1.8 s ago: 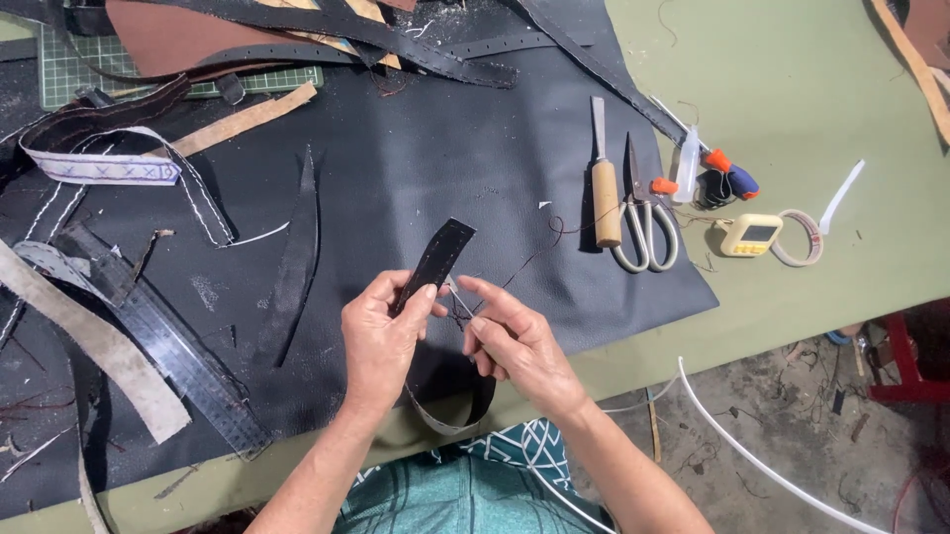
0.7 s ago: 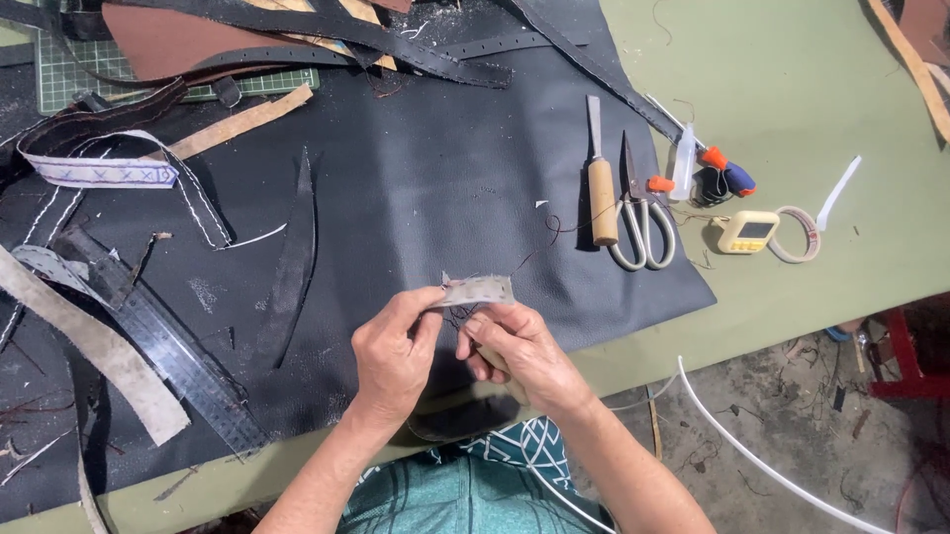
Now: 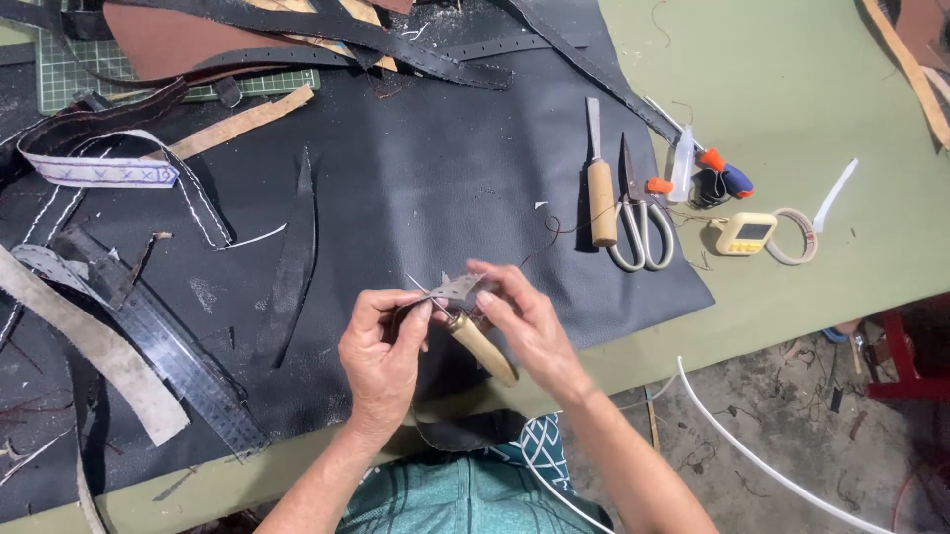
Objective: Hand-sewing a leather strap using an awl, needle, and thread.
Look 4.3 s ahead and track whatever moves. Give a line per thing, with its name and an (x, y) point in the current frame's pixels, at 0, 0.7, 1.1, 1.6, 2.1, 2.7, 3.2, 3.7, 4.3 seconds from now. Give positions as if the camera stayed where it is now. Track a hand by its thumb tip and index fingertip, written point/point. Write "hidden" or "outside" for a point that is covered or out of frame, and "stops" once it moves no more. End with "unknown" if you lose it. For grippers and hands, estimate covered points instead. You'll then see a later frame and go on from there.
black leather strap with grey underside: (439, 295) (420, 316) (464, 338) (471, 342) (462, 331) (448, 322) (443, 316) (450, 319) (444, 309)
wooden-handled awl: (475, 341) (438, 359) (459, 375) (455, 381) (452, 375) (445, 372) (439, 344) (455, 348) (461, 340)
reddish-brown thread: (534, 252) (495, 276) (476, 287) (467, 309) (453, 303) (458, 293) (525, 259) stops
left hand: (428, 305)/(421, 302) (399, 313)/(397, 300) (439, 334)/(450, 324) (450, 337)/(453, 332) (440, 329)/(444, 322) (425, 321)/(422, 309) (404, 321)/(414, 311) (403, 326)/(423, 318) (408, 311)/(417, 303)
right hand: (483, 296)/(465, 268) (532, 261)/(535, 268) (495, 281)/(483, 286) (462, 290)/(452, 304) (475, 288)/(458, 295) (467, 289)/(468, 290) (427, 360)/(444, 306) (450, 343)/(439, 325) (459, 338)/(443, 319)

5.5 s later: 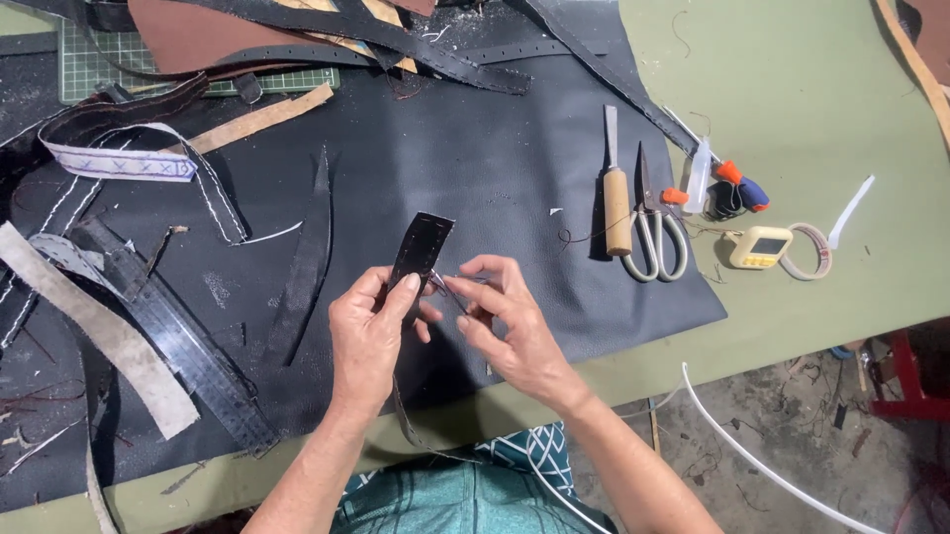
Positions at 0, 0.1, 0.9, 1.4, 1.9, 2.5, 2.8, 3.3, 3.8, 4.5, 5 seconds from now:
black leather strap with grey underside: (410, 282) (408, 278) (392, 272) (418, 282) (417, 280) (413, 285) (390, 278) (381, 268) (408, 306) (417, 331) (418, 338)
wooden-handled awl: (463, 307) (464, 309) (457, 228) (496, 274) stops
reddish-brown thread: (442, 289) (441, 289) (438, 285) (440, 286) (452, 288) (461, 295) (452, 309) (420, 356) (413, 346) (431, 340) (466, 288)
left hand: (415, 277)/(427, 280) (412, 277)/(422, 280) (400, 280)/(404, 285) (425, 283)/(430, 298) (422, 288)/(427, 309) (415, 289)/(422, 305) (393, 283)/(402, 299) (384, 276)/(383, 295) (404, 282)/(404, 294) (408, 282)/(416, 285) (413, 288)/(422, 295)
right hand: (462, 321)/(445, 278) (460, 316)/(445, 278) (465, 228)/(460, 219) (439, 281)/(439, 282) (484, 281)/(485, 287) (481, 297)/(480, 305) (475, 329)/(473, 338) (448, 414)/(434, 406) (447, 371)/(411, 376) (427, 426)/(412, 400) (466, 294)/(466, 291)

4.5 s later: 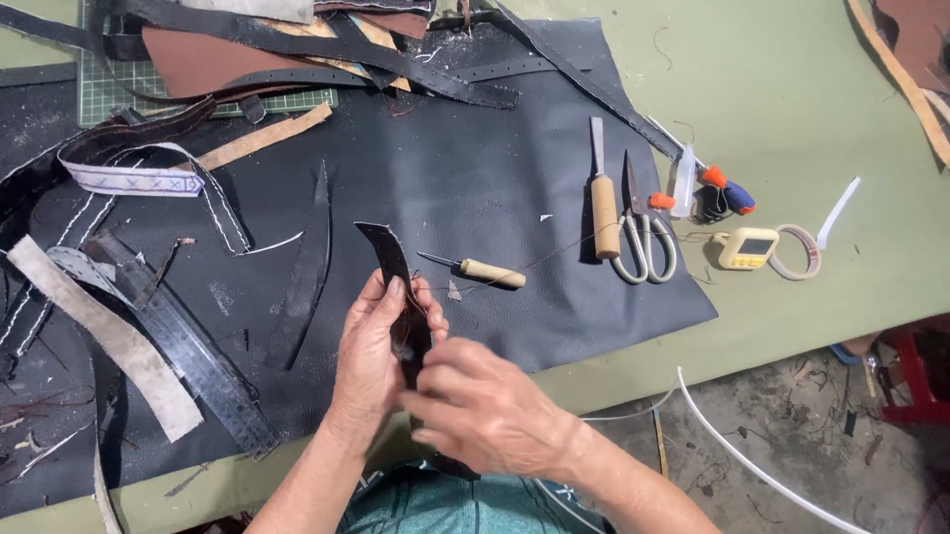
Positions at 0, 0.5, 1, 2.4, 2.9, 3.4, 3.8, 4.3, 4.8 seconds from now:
black leather strap with grey underside: (411, 329) (412, 336) (416, 337) (457, 320) (469, 296) (466, 297) (446, 295) (463, 296) (466, 290)
reddish-brown thread: (422, 334) (456, 286) (471, 281) (478, 297) (462, 344) (503, 336) (485, 379) (545, 259) (468, 338)
left hand: (401, 283)/(409, 285) (407, 288)/(415, 295) (418, 290)/(426, 301) (464, 320)/(451, 304) (435, 329)/(437, 323) (420, 332)/(424, 324) (409, 341)/(412, 336) (416, 355)/(431, 349) (431, 354)/(439, 348)
right hand: (418, 416)/(404, 391) (456, 291)/(456, 289) (468, 281)/(467, 280) (496, 299)/(496, 294) (467, 360)/(474, 356) (545, 340)/(541, 343) (539, 382)/(540, 389) (521, 328)/(514, 309) (473, 336)/(478, 342)

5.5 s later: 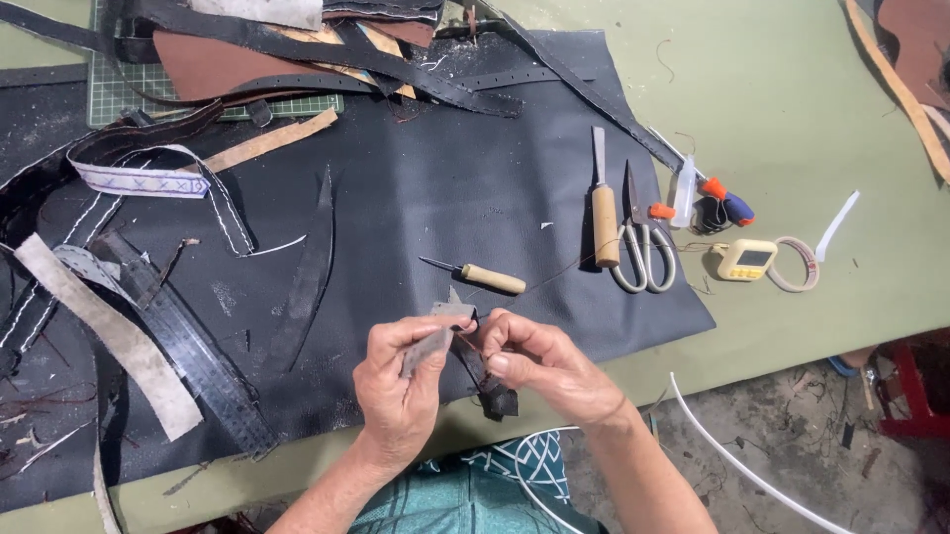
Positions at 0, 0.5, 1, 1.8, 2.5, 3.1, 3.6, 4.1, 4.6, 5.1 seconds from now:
black leather strap with grey underside: (457, 319) (454, 313) (455, 324) (453, 326) (446, 284) (430, 280) (409, 287) (390, 295) (390, 309) (414, 316)
reddish-brown thread: (478, 350) (486, 345) (466, 321) (450, 310) (434, 327) (503, 356) (546, 285) (550, 270) (565, 275) (456, 310)
left hand: (442, 339)/(434, 329) (430, 312)/(438, 307) (436, 316)/(436, 335) (431, 315)/(434, 317) (398, 297)/(405, 292) (358, 284)/(375, 276) (324, 278)/(327, 273) (293, 276)/(293, 276) (314, 272)/(316, 279) (381, 290)/(391, 298)
right hand: (490, 360)/(494, 365) (502, 351)/(486, 330) (473, 326)/(475, 314) (459, 311)/(464, 306) (445, 345)/(461, 357) (641, 432)/(636, 438) (688, 335)/(714, 270) (832, 303)/(924, 294) (656, 272)/(667, 266) (437, 309)/(435, 310)

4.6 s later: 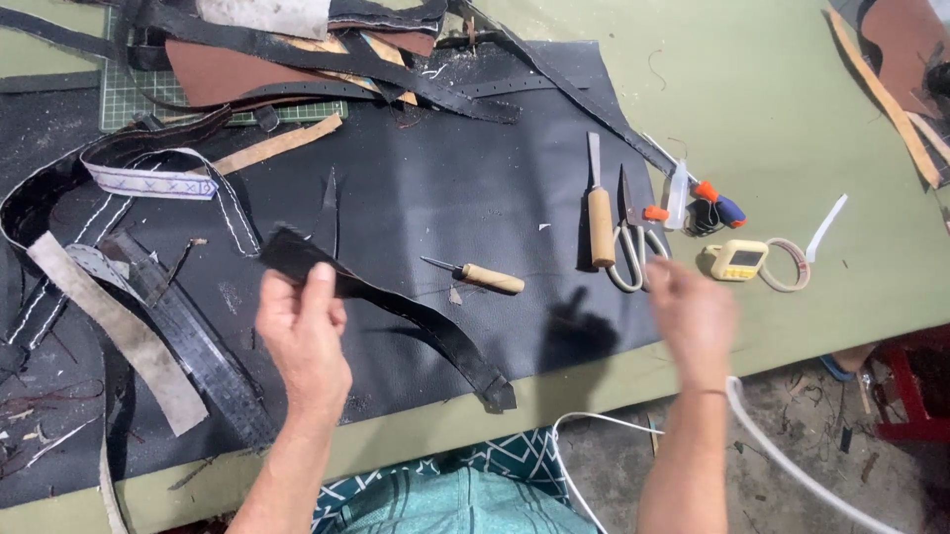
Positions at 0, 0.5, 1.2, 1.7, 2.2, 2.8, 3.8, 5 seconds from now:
black leather strap with grey underside: (395, 304) (417, 310) (354, 269) (246, 258) (241, 249) (453, 270) (450, 268) (471, 290)
wooden-handled awl: (481, 276) (481, 276) (481, 276) (481, 276) (481, 276) (469, 245) (520, 303) (505, 322)
reddish-brown thread: (564, 273) (459, 299) (514, 261) (573, 298) (567, 292) (623, 357) stops
left hand: (321, 267)/(323, 274) (386, 285)/(395, 293) (275, 215)/(262, 201) (180, 202)/(142, 182) (190, 168)/(151, 232) (443, 230)/(440, 291) (447, 242)/(455, 255) (484, 302)/(485, 308)
right hand: (652, 271)/(663, 265) (440, 302)/(438, 303) (571, 269)/(564, 282) (652, 301)/(640, 316) (635, 303)/(629, 307) (475, 258)/(477, 244) (474, 298)/(481, 301) (506, 325)/(484, 298)

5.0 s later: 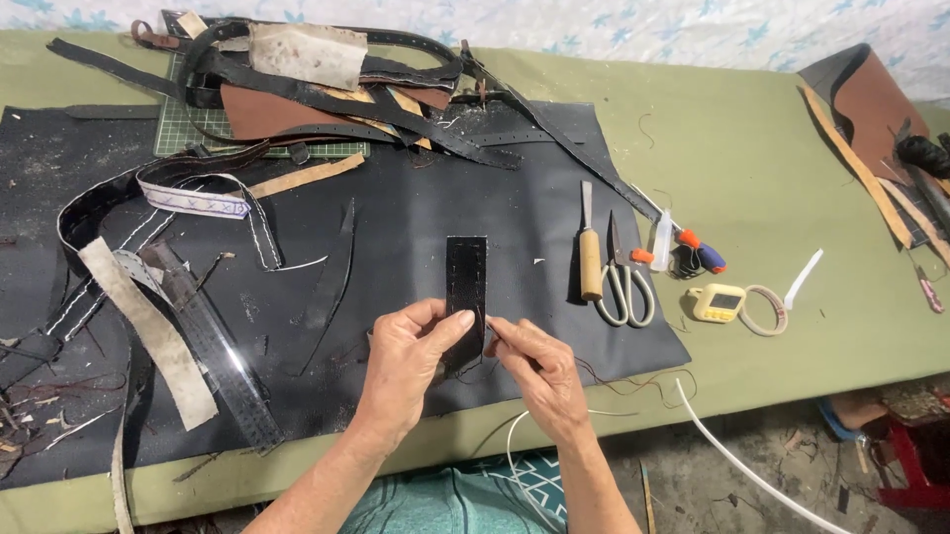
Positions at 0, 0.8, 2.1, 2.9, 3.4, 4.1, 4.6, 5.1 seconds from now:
black leather strap with grey underside: (466, 309) (469, 315) (478, 328) (467, 330) (455, 329) stops
wooden-handled awl: (494, 338) (498, 342) (497, 353) (486, 354) (481, 351) stops
left hand: (477, 320)/(478, 326) (473, 323)/(472, 341) (486, 339)/(487, 357) (475, 340)/(471, 359) (466, 337)/(469, 361) (459, 345)/(464, 359) (466, 341)/(471, 359) (460, 340)/(455, 364)
right hand: (496, 342)/(477, 317) (506, 350)/(503, 315) (512, 359)/(499, 343) (502, 360)/(487, 345) (492, 363)/(480, 342) (495, 370)/(478, 350) (498, 366)/(481, 347) (490, 362)/(473, 348)

